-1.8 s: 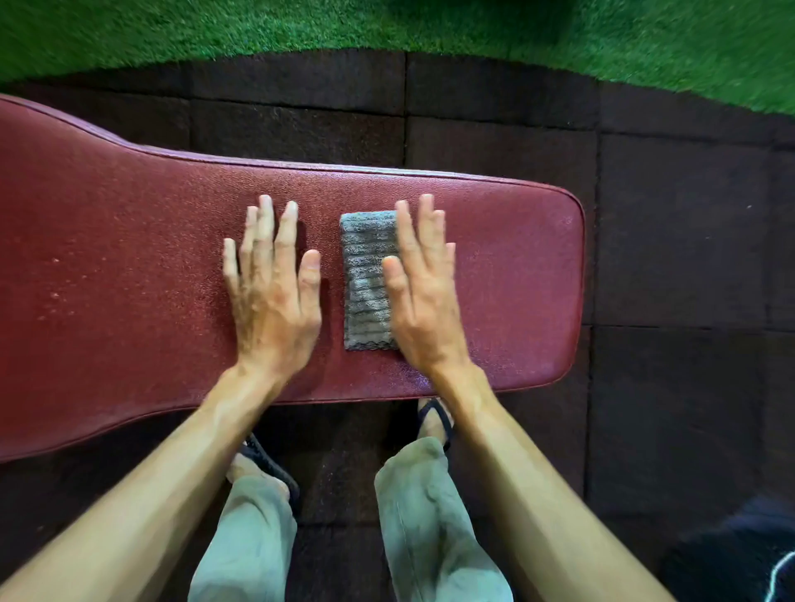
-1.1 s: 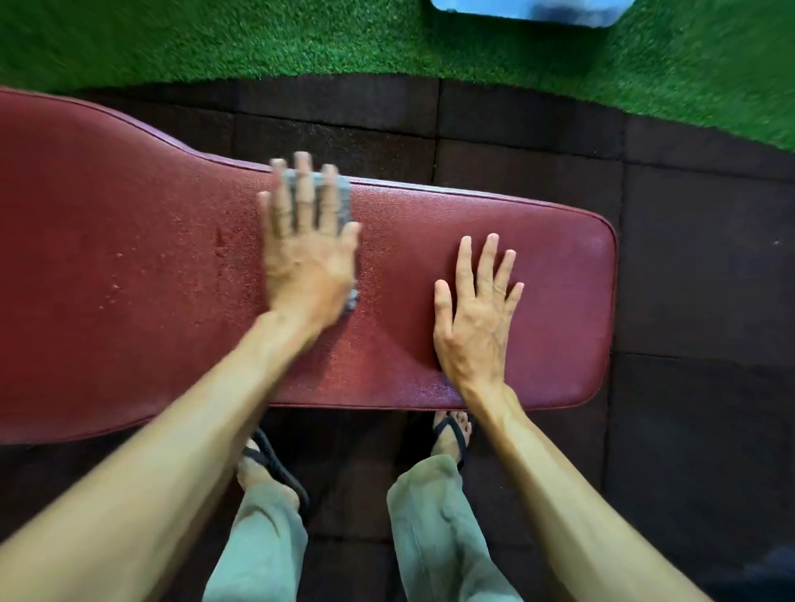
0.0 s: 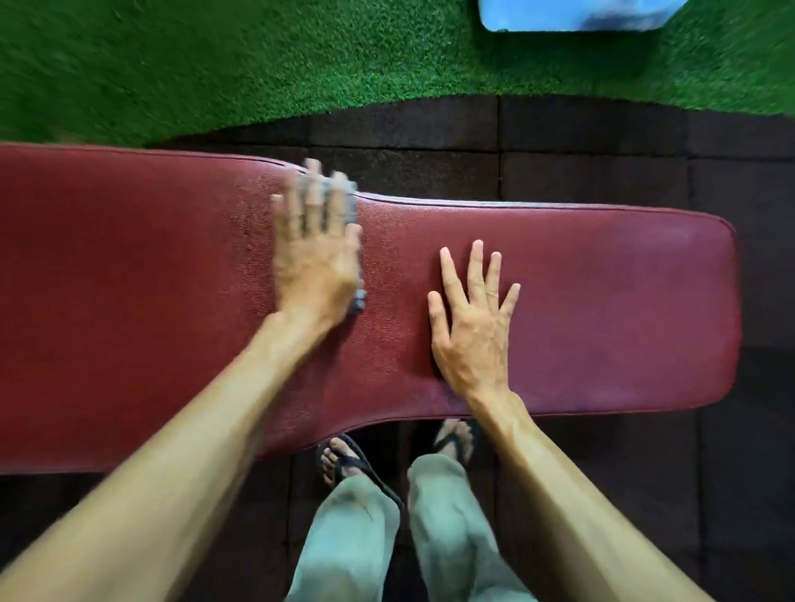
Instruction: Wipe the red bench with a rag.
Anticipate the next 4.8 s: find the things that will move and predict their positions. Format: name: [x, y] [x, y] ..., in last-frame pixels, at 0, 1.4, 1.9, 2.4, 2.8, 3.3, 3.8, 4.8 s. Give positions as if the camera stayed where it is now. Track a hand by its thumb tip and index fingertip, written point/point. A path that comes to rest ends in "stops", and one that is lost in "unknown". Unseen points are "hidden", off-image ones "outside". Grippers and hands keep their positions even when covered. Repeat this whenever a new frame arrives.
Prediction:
grey ribbed rag: [327, 243] [69, 347] [62, 373] [119, 396] [223, 284] [295, 253] [329, 260] [435, 316]
left hand: [341, 226]/[319, 176] [105, 329]/[91, 271] [72, 348]/[69, 290] [143, 390]/[138, 332] [250, 275]/[242, 221] [320, 256]/[306, 204] [344, 238]/[317, 191] [455, 298]/[440, 251]
right hand: [434, 294]/[449, 251] [244, 295]/[267, 247] [232, 294]/[254, 247] [248, 305]/[271, 257] [310, 316]/[341, 271] [391, 323]/[417, 277] [476, 327]/[487, 277] [616, 325]/[628, 275]

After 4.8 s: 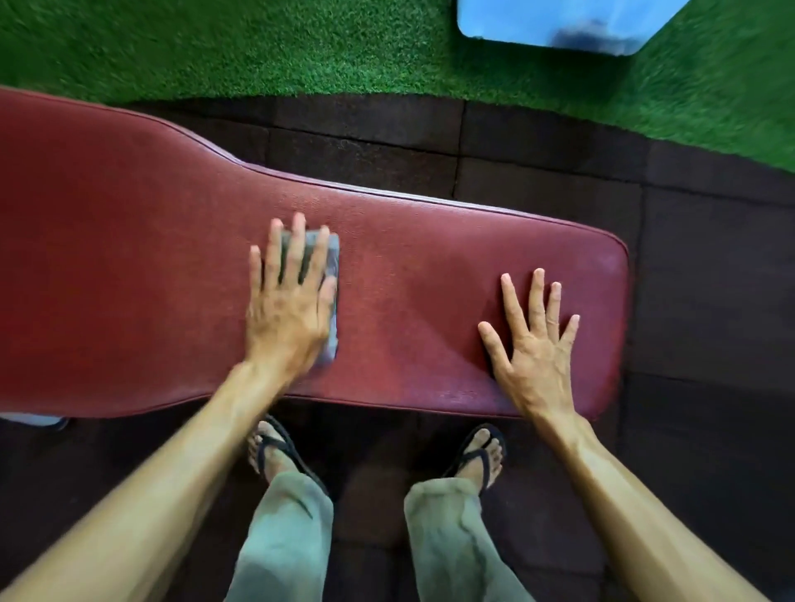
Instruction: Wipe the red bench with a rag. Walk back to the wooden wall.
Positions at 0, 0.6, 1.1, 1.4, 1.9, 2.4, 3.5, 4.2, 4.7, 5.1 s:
grey ribbed rag: [307, 295] [386, 274] [524, 351] [526, 344] [534, 267] [547, 285] outside outside outside outside
left hand: [327, 279]/[318, 230] [405, 257]/[390, 210] [479, 302]/[470, 253] [435, 286]/[422, 236] [434, 283]/[420, 232] [432, 282]/[418, 232] outside outside outside outside
right hand: [488, 327]/[510, 280] [529, 340]/[551, 294] [577, 353]/[589, 312] [492, 328]/[536, 297] [494, 274]/[533, 234] [503, 276]/[559, 240] outside outside outside outside

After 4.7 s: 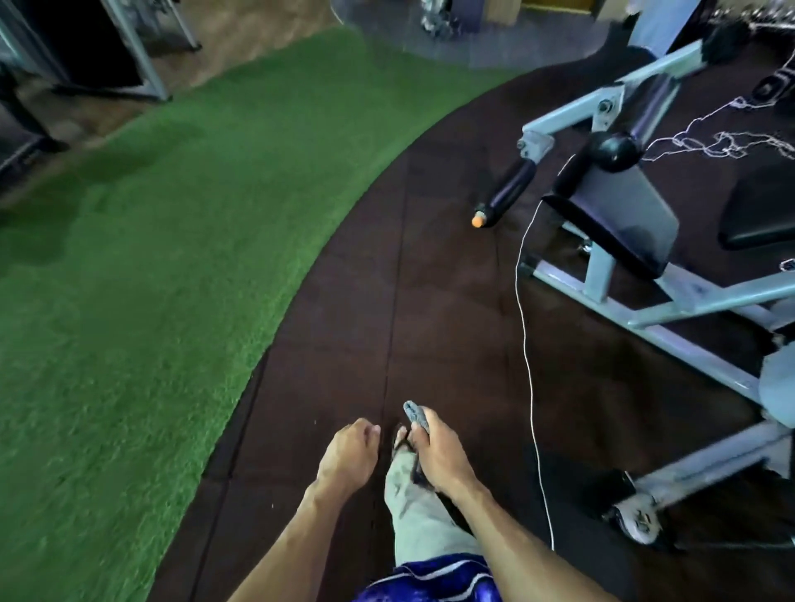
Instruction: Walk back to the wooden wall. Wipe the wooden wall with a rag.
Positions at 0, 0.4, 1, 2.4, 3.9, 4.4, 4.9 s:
grey ribbed rag: [419, 434] [424, 261] [421, 103] outside outside stops
left hand: [375, 416]/[373, 432] [386, 234]/[385, 247] [403, 79]/[402, 90] outside outside outside outside
right hand: [415, 413]/[413, 401] [419, 235]/[418, 237] [418, 83]/[417, 89] outside outside outside outside

